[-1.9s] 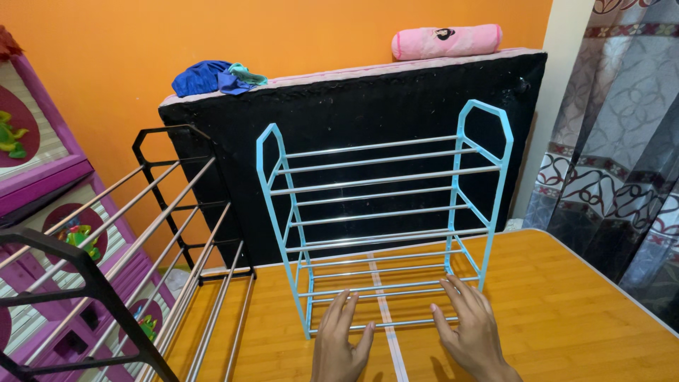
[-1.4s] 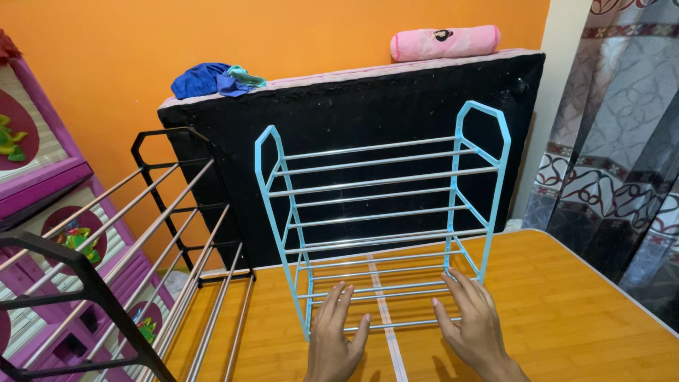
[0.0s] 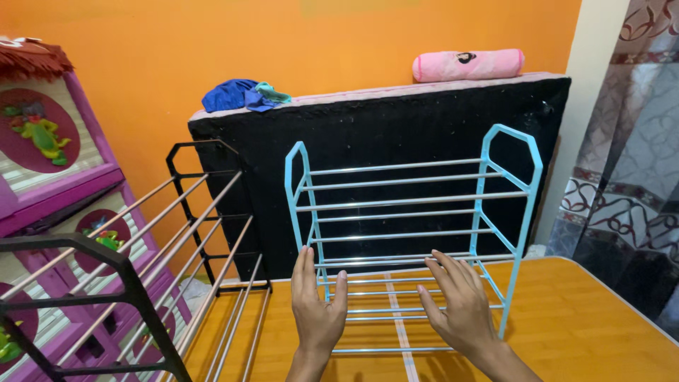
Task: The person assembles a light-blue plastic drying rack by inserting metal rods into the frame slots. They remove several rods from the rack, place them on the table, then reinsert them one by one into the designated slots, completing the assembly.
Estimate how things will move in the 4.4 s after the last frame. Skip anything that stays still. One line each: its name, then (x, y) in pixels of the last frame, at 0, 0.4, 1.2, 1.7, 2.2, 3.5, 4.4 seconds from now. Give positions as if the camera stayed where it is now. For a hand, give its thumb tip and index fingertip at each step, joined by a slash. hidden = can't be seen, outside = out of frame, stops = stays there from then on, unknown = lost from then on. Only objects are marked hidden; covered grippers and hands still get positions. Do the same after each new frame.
left hand: (343, 274)/(311, 252) (326, 255)/(297, 235) (304, 237)/(312, 233) (304, 240)/(321, 249) (305, 240)/(319, 257) stops
right hand: (421, 289)/(429, 262) (415, 284)/(423, 257) (352, 237)/(354, 214) (307, 225)/(310, 217) (302, 223)/(308, 218) (303, 222)/(309, 215) (297, 227)/(314, 226)

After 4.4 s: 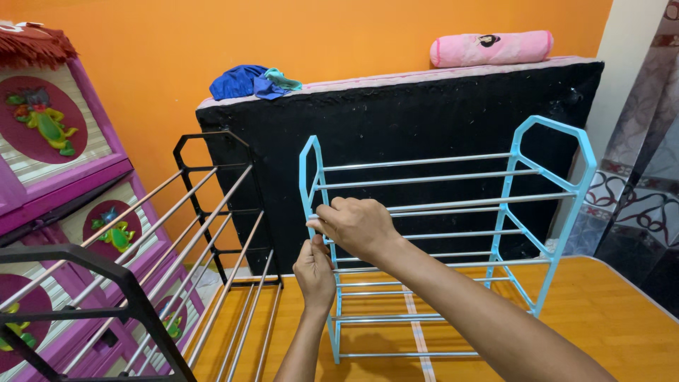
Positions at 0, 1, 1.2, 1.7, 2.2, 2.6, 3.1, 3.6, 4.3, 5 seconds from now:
silver metal rod: (440, 205) (438, 204) (436, 203) (435, 203) (435, 204) (433, 205) (430, 205) stops
left hand: (318, 238)/(330, 257) (318, 241)/(332, 244) (315, 242)/(320, 236) (317, 241)/(316, 230) (373, 221)/(366, 204) (376, 215)/(369, 205) (405, 216)/(392, 200) (437, 210)/(423, 202) (492, 205)/(475, 200) (524, 203)/(500, 204)
right hand: (310, 224)/(328, 222) (355, 219)/(380, 217) (369, 218)/(395, 217) (401, 214)/(430, 214) (408, 214)/(438, 214) (441, 214)/(470, 209) (484, 210)/(505, 202) (576, 199)/(594, 181) (578, 182)/(545, 188) (579, 182)/(549, 190)

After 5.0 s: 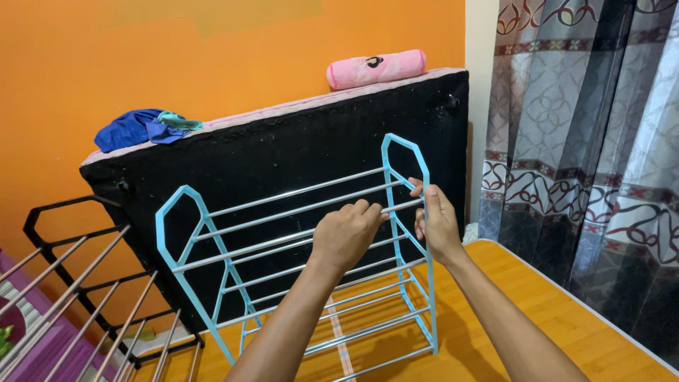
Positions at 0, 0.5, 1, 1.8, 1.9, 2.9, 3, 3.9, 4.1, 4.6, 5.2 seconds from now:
left hand: (389, 217)/(372, 220) (392, 213)/(371, 225) (372, 220)/(359, 220) (378, 218)/(358, 230) (378, 218)/(359, 230) (376, 220)/(357, 231) (375, 222)/(358, 238) (363, 221)/(347, 224) (365, 222)/(347, 227) (365, 226)/(355, 221) (351, 227)/(330, 232)

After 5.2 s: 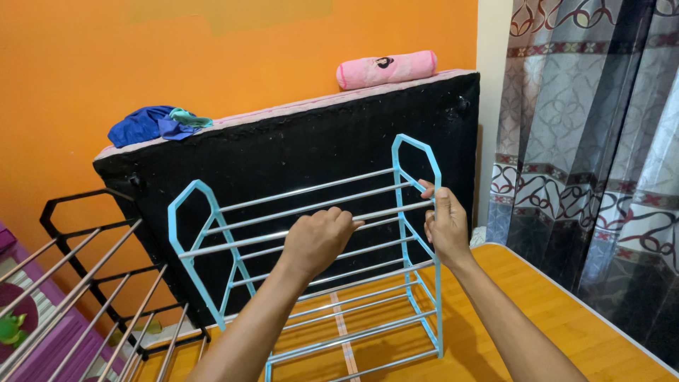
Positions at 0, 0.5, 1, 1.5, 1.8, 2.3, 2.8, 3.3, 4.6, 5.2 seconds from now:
silver metal rod: (314, 228) (316, 229) (314, 230) (314, 227) (308, 229) (311, 234) (312, 237) (312, 235) (320, 253) (335, 301)
left hand: (362, 226)/(340, 231) (366, 225)/(343, 235) (351, 230)/(331, 235) (349, 226)/(325, 239) (347, 227)/(329, 234) (350, 232)/(333, 238) (351, 233)/(334, 239) (353, 235)/(335, 241) (283, 271)/(274, 266) (298, 321)/(290, 315)
right hand: (443, 191)/(424, 201) (444, 190)/(424, 200) (445, 190)/(425, 201) (446, 190)/(426, 201) (447, 190)/(427, 199) (446, 190)/(423, 188) (440, 200)/(451, 175) (381, 236)/(382, 217) (380, 239)/(377, 228) (395, 291)/(391, 278)

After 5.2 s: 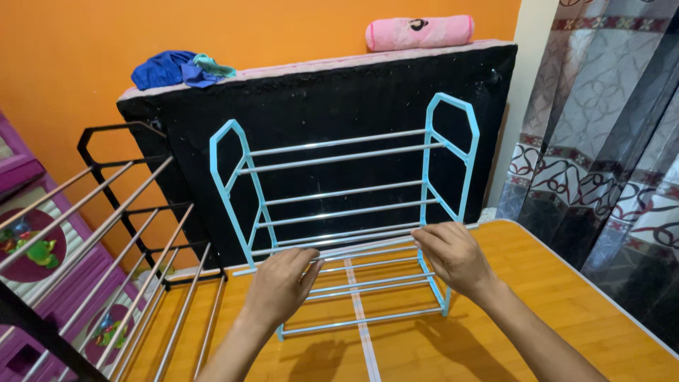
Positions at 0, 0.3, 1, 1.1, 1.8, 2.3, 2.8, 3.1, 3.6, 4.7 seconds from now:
silver metal rod: (359, 249) (362, 276) (377, 291) (385, 292) (468, 307) (530, 331) (569, 337) (562, 324) (551, 303) (557, 303)
left hand: (323, 264)/(315, 258) (324, 291)/(319, 284) (340, 305)/(335, 299) (347, 306)/(343, 298) (427, 310)/(426, 304) (484, 327)/(478, 326) (522, 323)/(517, 325) (524, 301)/(522, 298) (526, 284)/(528, 283) (527, 281)/(529, 275)
right hand: (417, 246)/(414, 234) (416, 270)/(414, 260) (432, 289)/(430, 278) (440, 291)/(439, 280) (528, 319)/(529, 309) (597, 349)/(597, 339) (644, 370)/(644, 361) (619, 366)/(623, 365) (591, 344)/(594, 343) (589, 330)/(589, 330)

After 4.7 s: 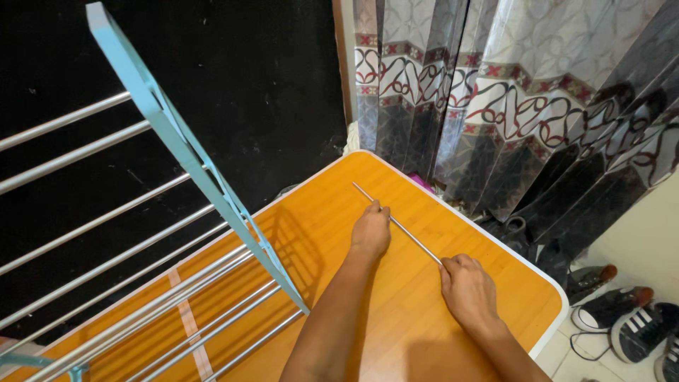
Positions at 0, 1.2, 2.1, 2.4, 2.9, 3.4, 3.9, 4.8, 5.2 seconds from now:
left hand: (385, 220)/(385, 212) (384, 222)/(385, 207) (384, 222)/(384, 208) (383, 226)/(383, 211) (387, 255)/(383, 228) (332, 323)/(320, 291) outside/(176, 377) outside outside
right hand: (442, 266)/(442, 264) (440, 263)/(444, 257) (436, 266)/(446, 253) (435, 266)/(447, 249) (440, 266)/(455, 247) (413, 279)/(425, 255) (344, 302)/(354, 271) outside/(158, 341) outside/(132, 358)

